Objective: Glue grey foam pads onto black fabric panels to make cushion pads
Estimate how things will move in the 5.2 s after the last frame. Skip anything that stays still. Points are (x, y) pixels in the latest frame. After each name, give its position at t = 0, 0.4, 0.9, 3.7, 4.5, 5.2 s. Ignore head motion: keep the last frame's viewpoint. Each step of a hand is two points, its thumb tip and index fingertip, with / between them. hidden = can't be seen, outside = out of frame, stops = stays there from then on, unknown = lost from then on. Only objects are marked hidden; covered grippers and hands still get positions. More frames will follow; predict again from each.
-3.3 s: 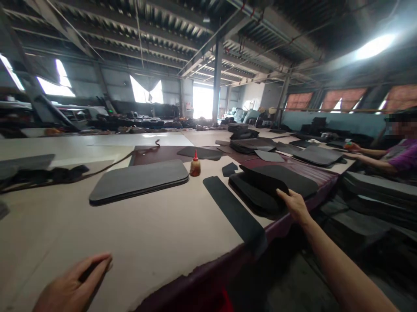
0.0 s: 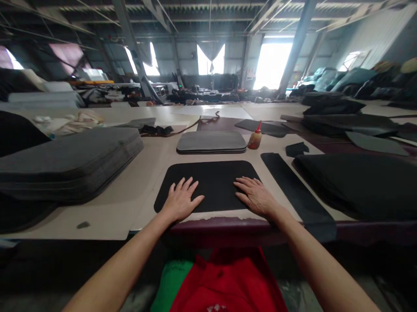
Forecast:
glue bottle with red nozzle: (255, 140) (255, 140) (255, 140) (183, 187) (178, 188) (180, 170)
left hand: (203, 197)/(198, 182) (201, 195)/(198, 183) (226, 194)/(228, 191) (233, 201)/(233, 197) (233, 204)/(234, 200) (234, 202)/(235, 192)
right hand: (237, 194)/(233, 184) (249, 182)/(245, 175) (292, 161)/(288, 160) (184, 189)/(182, 179) (178, 189)/(174, 180) (180, 171)/(178, 164)

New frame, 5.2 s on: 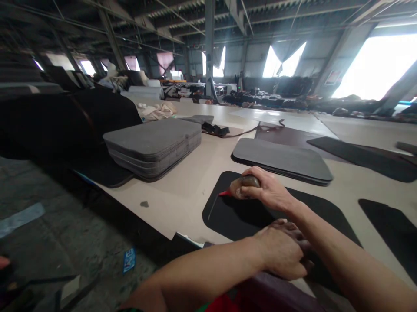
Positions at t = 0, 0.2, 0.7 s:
glue bottle with red nozzle: (242, 186) (244, 176) (249, 166)
right hand: (244, 189)/(243, 179) (245, 177)/(245, 169) (248, 166)/(250, 160)

